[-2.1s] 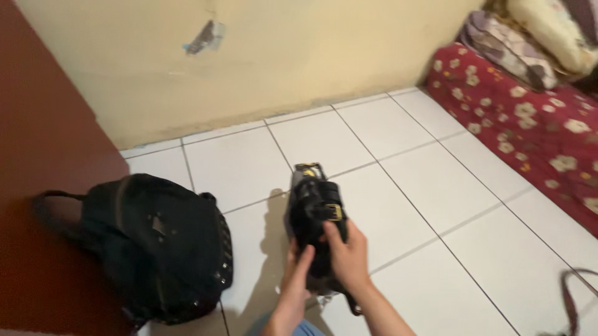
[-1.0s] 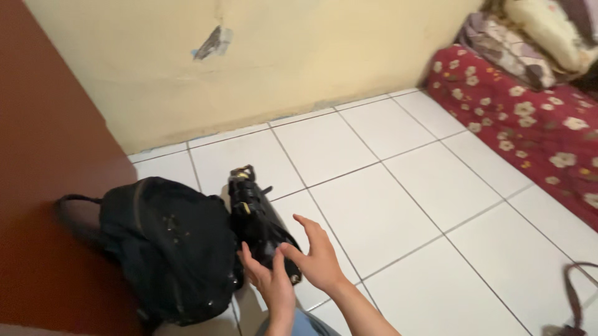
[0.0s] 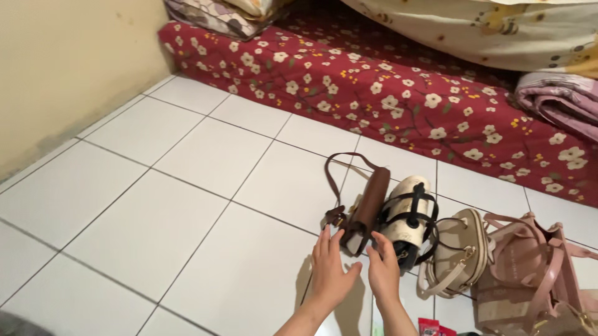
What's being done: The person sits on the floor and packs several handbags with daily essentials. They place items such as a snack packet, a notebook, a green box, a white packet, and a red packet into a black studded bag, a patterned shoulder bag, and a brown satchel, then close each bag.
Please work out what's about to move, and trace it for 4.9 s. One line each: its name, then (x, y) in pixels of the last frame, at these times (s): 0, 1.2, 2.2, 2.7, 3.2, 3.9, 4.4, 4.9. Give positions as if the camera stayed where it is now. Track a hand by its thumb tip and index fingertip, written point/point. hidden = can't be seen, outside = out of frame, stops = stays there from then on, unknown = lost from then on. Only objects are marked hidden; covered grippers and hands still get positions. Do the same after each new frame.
small tube wrapped in white tissue: hidden (362, 245) (328, 284) (292, 323) (273, 331) outside (274, 335) outside
left hand: (359, 266)/(339, 232) (366, 248)/(357, 243) (332, 294)/(323, 277) (278, 330)/(286, 308) outside/(261, 324) (259, 327)/(271, 335) outside/(261, 329) outside
right hand: (370, 247)/(374, 233) (373, 254)/(376, 243) (344, 273)/(342, 262) (303, 322)/(292, 289) (283, 320)/(283, 304) outside/(280, 292) (289, 319)/(290, 311) outside/(285, 303)

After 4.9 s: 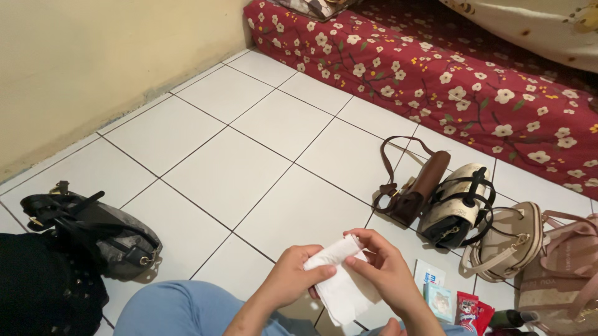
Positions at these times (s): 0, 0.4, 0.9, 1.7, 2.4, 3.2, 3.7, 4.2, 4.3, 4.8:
small tube wrapped in white tissue: (338, 263) (338, 268) (342, 267) (341, 268) (342, 266) (358, 273) stops
left hand: (333, 268)/(335, 270) (333, 278)/(338, 277) (332, 262)/(333, 254) (340, 278)/(336, 261) (335, 269)/(344, 247) (358, 269)/(358, 266) (358, 266)/(361, 257) (353, 274)/(356, 257) (352, 274)/(356, 256) (347, 263)/(351, 256)
right hand: (349, 261)/(347, 238) (347, 267)/(343, 243) (350, 272)/(346, 236) (354, 262)/(350, 249) (361, 260)/(356, 250) (375, 261)/(367, 252) (380, 267)/(371, 247) (382, 276)/(366, 248) (377, 279)/(366, 247) (370, 271)/(364, 258)

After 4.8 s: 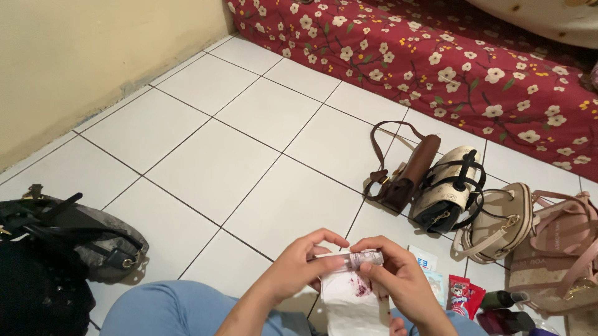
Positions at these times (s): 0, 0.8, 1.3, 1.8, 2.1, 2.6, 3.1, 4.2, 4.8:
left hand: (338, 260)/(342, 251) (337, 251)/(340, 257) (337, 263)/(332, 246) (335, 274)/(335, 253) (334, 251)/(337, 251) (332, 265)/(334, 250) (337, 260)/(337, 245) (339, 263)/(338, 260) (339, 271)/(340, 255)
right hand: (363, 266)/(356, 253) (357, 262)/(350, 241) (354, 254)/(355, 224) (357, 267)/(352, 255) (362, 266)/(359, 262) (355, 260)/(360, 248) (359, 262)/(358, 252) (363, 267)/(359, 260) (366, 260)/(360, 247)

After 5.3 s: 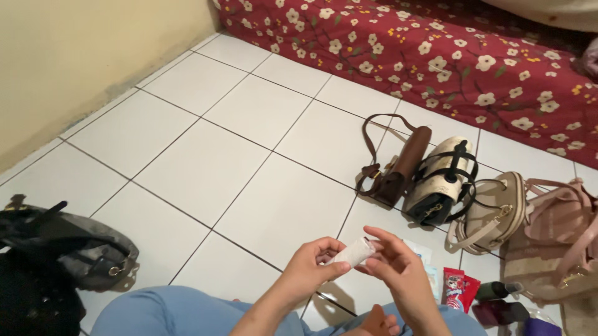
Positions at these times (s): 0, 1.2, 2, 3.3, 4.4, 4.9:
brown leather satchel: (403, 167) (403, 167) (403, 173) (302, 235) (298, 230) (307, 226)
small tube wrapped in white tissue: (351, 255) (383, 259) hidden (375, 264) stops
left hand: (348, 266)/(349, 256) (382, 276)/(372, 258) (376, 205)/(370, 175) (298, 281)/(284, 261) (290, 248)/(262, 218) (297, 245)/(266, 222)
right hand: (370, 262)/(367, 232) (382, 267)/(390, 259) (377, 204)/(417, 190) (336, 254)/(326, 239) (309, 249)/(280, 228) (315, 246)/(284, 223)

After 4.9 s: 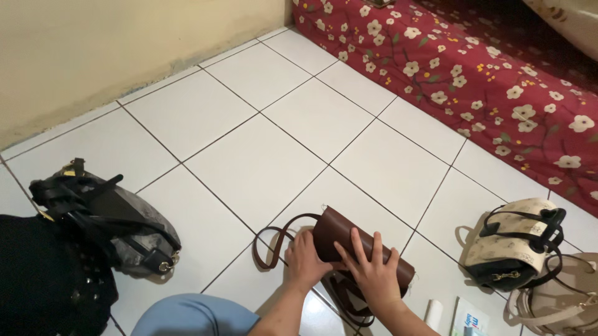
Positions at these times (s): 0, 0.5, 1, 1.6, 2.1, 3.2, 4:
left hand: (343, 268)/(312, 234) (350, 262)/(316, 231) (353, 264)/(315, 229) (351, 264)/(323, 227) (355, 279)/(360, 257) (340, 268)/(342, 243) (324, 279)/(324, 264)
right hand: (362, 273)/(335, 241) (369, 264)/(339, 229) (374, 264)/(338, 231) (371, 289)/(347, 225) (411, 228)/(408, 229) (414, 229)/(409, 231) (410, 235)/(405, 237)

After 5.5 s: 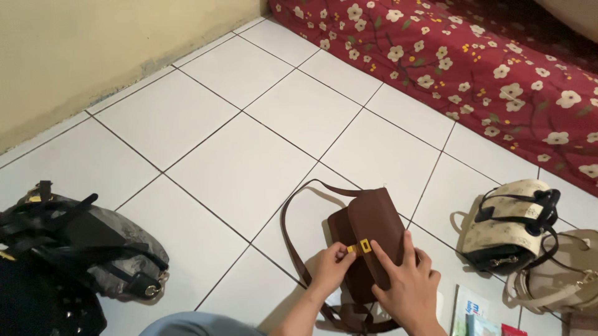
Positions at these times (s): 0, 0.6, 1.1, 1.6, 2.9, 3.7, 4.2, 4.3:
brown leather satchel: (370, 243) (372, 245) (368, 244) (366, 244) (363, 242) (445, 269) (451, 282) (440, 284)
left hand: (354, 254)/(349, 256) (354, 256)/(348, 260) (350, 254)/(343, 257) (351, 254)/(343, 259) (343, 251)/(329, 245) (377, 268)/(326, 201) (364, 250)/(322, 203) (370, 253)/(339, 191)
right hand: (377, 287)/(372, 238) (379, 290)/(379, 238) (373, 287)/(371, 240) (374, 293)/(365, 243) (386, 285)/(395, 263) (486, 325)/(512, 299) outside/(522, 313) outside/(526, 315)

